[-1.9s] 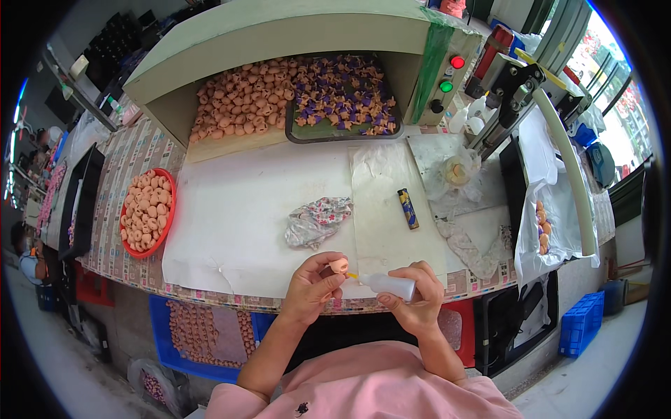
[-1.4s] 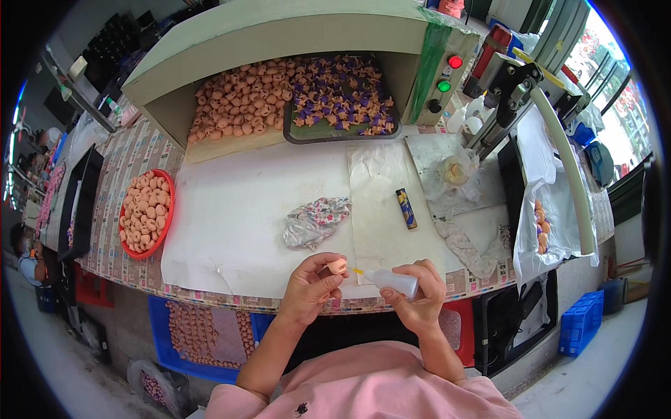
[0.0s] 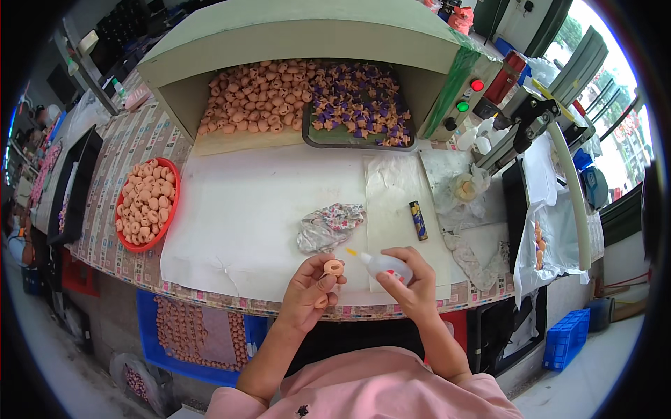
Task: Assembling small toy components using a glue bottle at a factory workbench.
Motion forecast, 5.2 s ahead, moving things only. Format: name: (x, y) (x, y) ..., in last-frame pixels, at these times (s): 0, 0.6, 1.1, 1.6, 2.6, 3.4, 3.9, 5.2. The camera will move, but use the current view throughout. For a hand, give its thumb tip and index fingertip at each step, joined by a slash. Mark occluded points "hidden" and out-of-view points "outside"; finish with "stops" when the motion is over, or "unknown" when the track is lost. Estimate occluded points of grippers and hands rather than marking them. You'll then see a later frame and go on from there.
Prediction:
white glue bottle with yellow nozzle: (388, 268) (394, 285) (398, 275) (370, 225) stops
peach doll head: (333, 268) (340, 270) (338, 270) (335, 268) (367, 271) (393, 296) (407, 304) (421, 292)
purple and peach doll body: hidden hidden hidden hidden (390, 261) (408, 295) (419, 304) (403, 278)
peach doll head: (321, 302) (326, 303) (324, 302) (319, 300) (347, 303) hidden hidden hidden
left hand: (333, 277)/(331, 258) (339, 280)/(337, 260) (337, 281)/(335, 260) (326, 274)/(334, 258) (363, 279)/(365, 259) (390, 298)/(389, 294) (405, 305)/(403, 299) (404, 292)/(408, 281)
right hand: (379, 274)/(387, 253) (386, 290)/(401, 273) (385, 277)/(401, 262) (370, 207)/(375, 192) (391, 266)/(389, 248) (409, 302)/(402, 287) (418, 307)/(414, 294) (502, 212)/(510, 205)

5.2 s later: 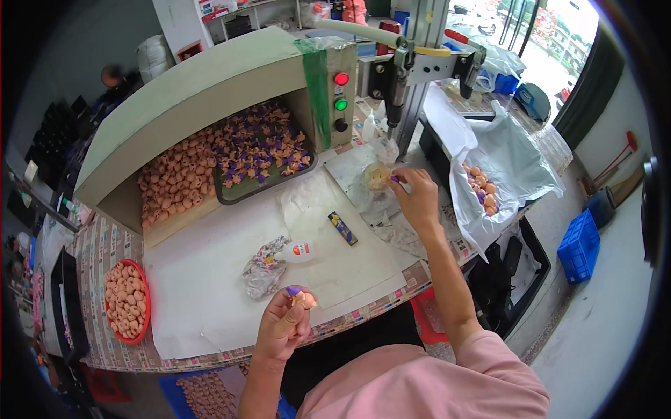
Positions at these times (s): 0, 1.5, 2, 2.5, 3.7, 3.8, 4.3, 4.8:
white glue bottle with yellow nozzle: (297, 252) hidden hidden (296, 250) (348, 290) (348, 290) (350, 290) (353, 295)
peach doll head: (307, 301) (390, 174) (378, 174) stops
purple and peach doll body: (294, 292) (386, 170) hidden hidden hidden hidden hidden hidden
peach doll head: hidden hidden hidden (262, 298) (285, 292) stops
white press lever handle: (354, 29) (366, 27) (467, 131) (463, 120) stops
left hand: (298, 304)/(303, 293) (395, 179)/(384, 171) (362, 190)/(355, 179) (254, 296)/(262, 286) (281, 298)/(280, 283) (280, 298)/(280, 282) (281, 299)/(280, 283) (291, 305)/(281, 289)
right hand: (396, 182)/(401, 171) (386, 24)/(402, 7) (500, 173)/(488, 156) (298, 256)/(295, 238) (315, 311)/(326, 285) (314, 311)/(324, 285) (317, 308)/(328, 285) (322, 312)/(333, 289)

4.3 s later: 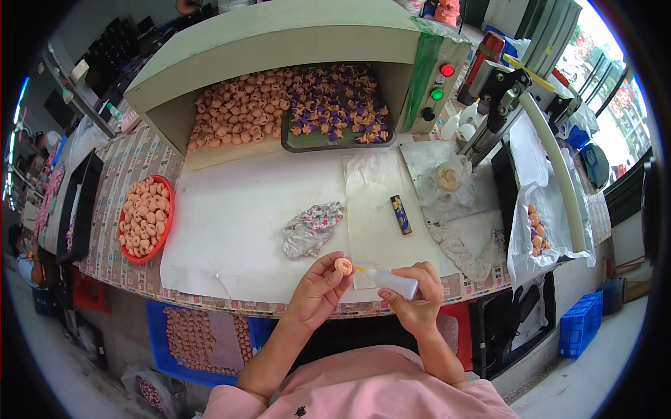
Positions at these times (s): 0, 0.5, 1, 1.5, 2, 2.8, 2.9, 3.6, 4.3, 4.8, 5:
white glue bottle with yellow nozzle: (394, 283) (396, 289) (397, 287) (394, 267) (351, 228) stops
purple and peach doll body: hidden hidden hidden hidden hidden hidden hidden hidden hidden (467, 175) (508, 200)
peach doll head: (344, 266) (346, 268) (347, 268) (343, 267) (333, 270) (325, 264) (331, 259) (370, 279) (370, 283) (372, 284) (375, 279)
purple and peach doll body: hidden hidden hidden hidden hidden (338, 175) (344, 226) (382, 276) (377, 274) (375, 273) (369, 269)
white press lever handle: (560, 166) (560, 166) (560, 166) (560, 166) (560, 166) (560, 166) (560, 166) (560, 166) (578, 82) (492, 40) (492, 40)
left hand: (338, 272)/(341, 255) (345, 281)/(340, 261) (347, 281)/(342, 262) (341, 278)/(338, 260) (329, 280)/(328, 260) (318, 272)/(322, 252) (322, 268)/(327, 250) (369, 283)/(372, 270) (365, 283)/(366, 273) (364, 286)/(370, 269) (368, 284)/(370, 263)
right hand: (377, 293)/(396, 273) (381, 299)/(400, 280) (386, 293)/(402, 277) (380, 274)/(398, 257) (348, 203)/(349, 189) (339, 182)/(336, 172) (345, 228)/(341, 214) (392, 283)/(386, 274) (567, 82)/(570, 63) (463, 186)/(469, 175) (502, 206)/(512, 193)

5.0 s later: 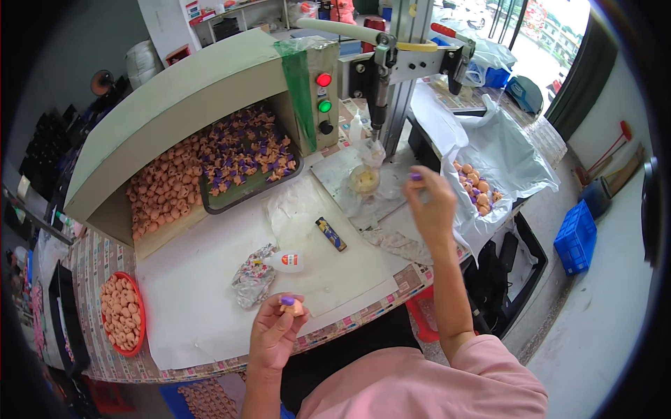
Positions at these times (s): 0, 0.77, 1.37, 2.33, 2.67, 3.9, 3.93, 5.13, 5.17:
peach doll head: (296, 308) (365, 175) (376, 177) hidden hidden hidden hidden hidden hidden
purple and peach doll body: (286, 302) (362, 167) (369, 175) hidden hidden hidden hidden hidden hidden
white press lever handle: (338, 28) (338, 28) (346, 23) (452, 128) stops
left hand: (289, 315)/(287, 295) (373, 178)/(364, 174) (374, 183)/(367, 169) (207, 140)/(193, 126) (227, 127)/(216, 110) (180, 165)/(175, 161) (179, 166)/(175, 163) (249, 296)/(244, 285) (248, 297)/(242, 284)
right hand: (410, 187)/(416, 170) (440, 211)/(440, 198) (372, 27)/(383, 8) (379, 306)/(374, 286) (360, 304)/(354, 283) (354, 336)/(346, 325) (354, 337)/(346, 326) (288, 273)/(279, 256) (285, 271)/(277, 251)

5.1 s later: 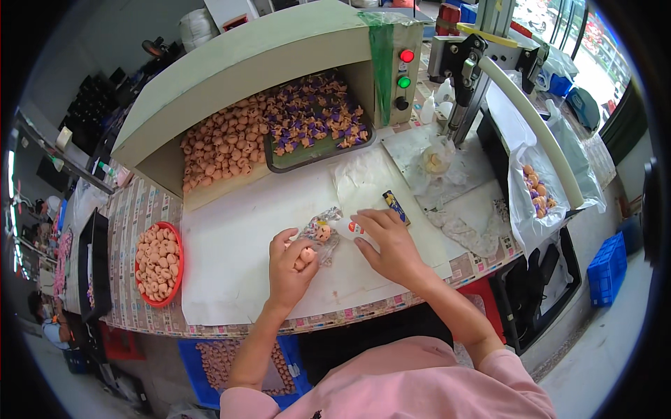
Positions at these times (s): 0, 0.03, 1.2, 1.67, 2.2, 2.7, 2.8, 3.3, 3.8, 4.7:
white glue bottle with yellow nozzle: (351, 227) (351, 226) (397, 251) (408, 263) (409, 275) (405, 274) (406, 274) (412, 279) stops
peach doll head: hidden hidden hidden (332, 245) (355, 264) (358, 264) stops
left hand: (315, 260)/(313, 247) (313, 260)/(311, 246) (335, 235)/(338, 219) (341, 256)/(332, 235) (354, 273)/(352, 255) (356, 271)/(355, 254) (356, 271)/(355, 255) (358, 274)/(355, 257) stops
right hand: (364, 241)/(360, 221) (360, 239)/(356, 217) (385, 260)/(393, 235) (389, 275)/(407, 256) (392, 282)/(406, 262) (388, 283)/(402, 264) (390, 281)/(404, 263) (397, 286)/(409, 268) stops

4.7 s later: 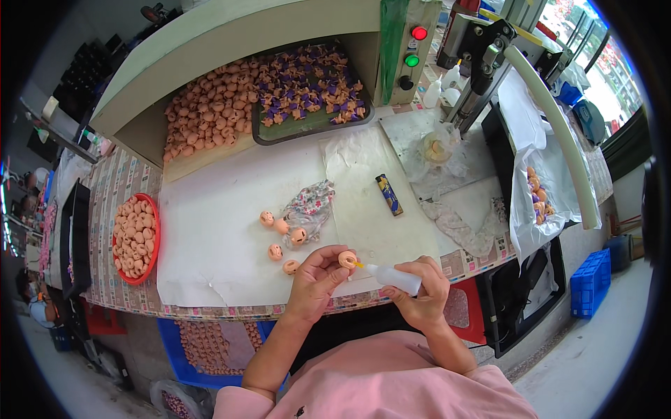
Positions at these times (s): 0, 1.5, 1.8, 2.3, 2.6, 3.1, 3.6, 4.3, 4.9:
white glue bottle with yellow nozzle: (397, 279) (355, 227) (351, 213) stops
white press lever handle: (560, 129) (560, 129) (560, 129) (560, 129) (560, 129) (560, 129) (560, 129) (560, 129) (594, 102)
peach doll head: (347, 260) (333, 267) (322, 271) (321, 273) (323, 270) (364, 275) (370, 287) (386, 297) (369, 287)
purple and peach doll body: hidden hidden hidden (329, 99) (358, 180) (385, 274) (387, 287) (402, 298) (368, 272)
left hand: (346, 271)/(345, 249) (334, 278)/(332, 255) (322, 284)/(320, 261) (320, 286)/(319, 261) (322, 283)/(322, 259) (358, 283)/(363, 260) (368, 297)/(373, 274) (387, 307)/(389, 287) (367, 293)/(374, 270)
right hand: (381, 288)/(398, 272) (347, 236)/(357, 216) (338, 177)/(335, 162) (332, 108)/(328, 108) (347, 181)/(343, 177) (387, 283)/(385, 269) (391, 294)/(390, 279) (399, 306)/(401, 296) (573, 114)/(573, 95)

